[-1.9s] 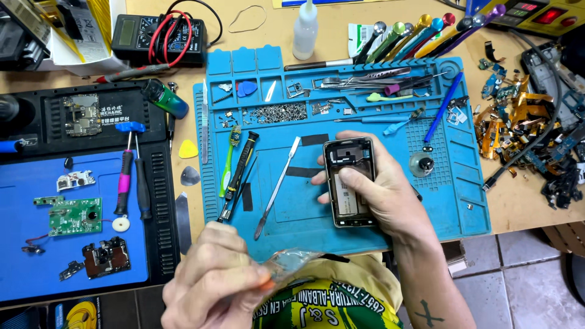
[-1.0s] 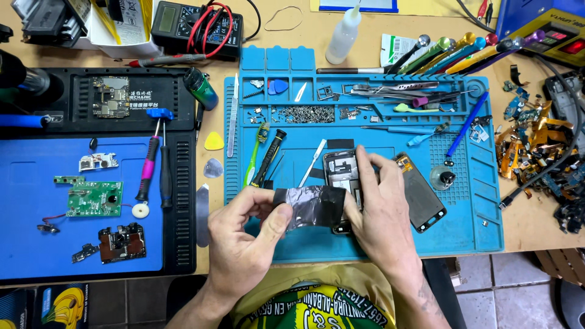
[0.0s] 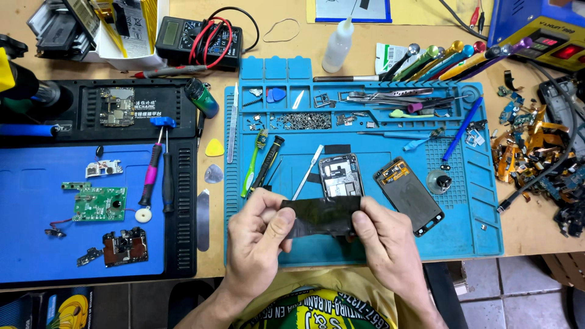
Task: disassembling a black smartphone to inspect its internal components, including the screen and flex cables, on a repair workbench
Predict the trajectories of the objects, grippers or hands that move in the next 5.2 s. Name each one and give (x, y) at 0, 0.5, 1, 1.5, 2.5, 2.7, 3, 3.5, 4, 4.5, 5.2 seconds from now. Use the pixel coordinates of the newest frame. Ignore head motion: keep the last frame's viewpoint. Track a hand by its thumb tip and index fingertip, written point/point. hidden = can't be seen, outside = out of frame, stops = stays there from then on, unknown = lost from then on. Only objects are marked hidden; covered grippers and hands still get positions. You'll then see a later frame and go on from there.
black film sheet: (320, 217) (334, 242) (329, 245) (330, 245) (332, 283) (322, 267) (325, 254) (330, 221) (289, 116) (282, 55) (290, 61)
left hand: (289, 210)/(288, 221) (304, 227)/(300, 252) (304, 231)/(289, 258) (297, 222)/(280, 259) (297, 250)/(283, 277) (276, 237)/(269, 268) (285, 232)/(272, 261) (295, 216)/(273, 241) (248, 109)/(253, 130) (253, 41)/(247, 50) (262, 72)/(270, 67)
right hand: (356, 214)/(350, 234) (373, 223)/(376, 254) (340, 237)/(338, 245) (353, 261)/(345, 291) (379, 263)/(375, 289) (341, 269)/(333, 267) (366, 260)/(362, 284) (364, 233)/(376, 248) (390, 214)/(386, 222) (391, 202)/(407, 182) (392, 198)/(400, 180)

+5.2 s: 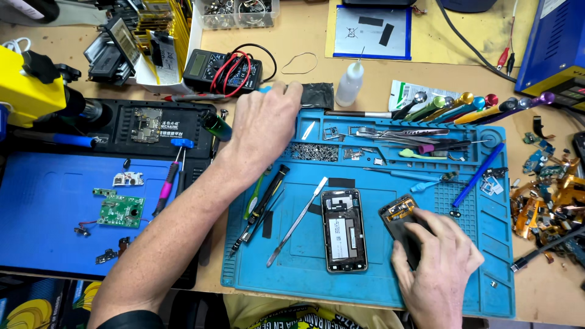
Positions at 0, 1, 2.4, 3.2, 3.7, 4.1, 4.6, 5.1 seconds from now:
black and yellow screwdriver: (261, 207) (261, 207) (261, 207) (261, 207) (301, 226) (298, 222) (350, 225) (400, 249)
black tweezers: (265, 215) (265, 215) (265, 215) hidden hidden (281, 221) (266, 251) (212, 212)
left hand: (280, 105)/(288, 101) (309, 228)/(307, 226) (295, 235)/(290, 234) (258, 207)/(250, 216) (289, 246)/(292, 237) (284, 244)/(284, 232) (281, 260)/(286, 244) (201, 216)/(215, 220)
right hand: (398, 240)/(408, 224) (376, 263)/(372, 247) (369, 277)/(354, 259) (369, 276)/(353, 257) (312, 275)/(313, 232) (291, 265)/(292, 237) (312, 258)/(323, 250) (347, 278)/(360, 271)

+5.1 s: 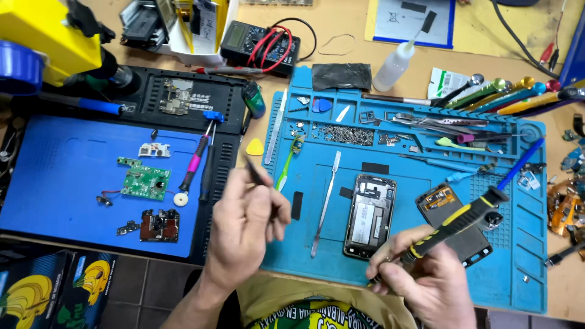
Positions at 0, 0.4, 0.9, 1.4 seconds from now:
black and yellow screwdriver: (441, 234) (495, 236) (389, 224) (302, 219)
black tweezers: (258, 179) (302, 184) (311, 186) (311, 186)
left hand: (245, 183)/(256, 189) (305, 197)/(293, 195) (386, 278)/(378, 228) (315, 223)/(320, 225)
right hand: (382, 262)/(397, 254) (441, 247)/(436, 246) (382, 261)/(380, 250) (388, 274)/(382, 256)

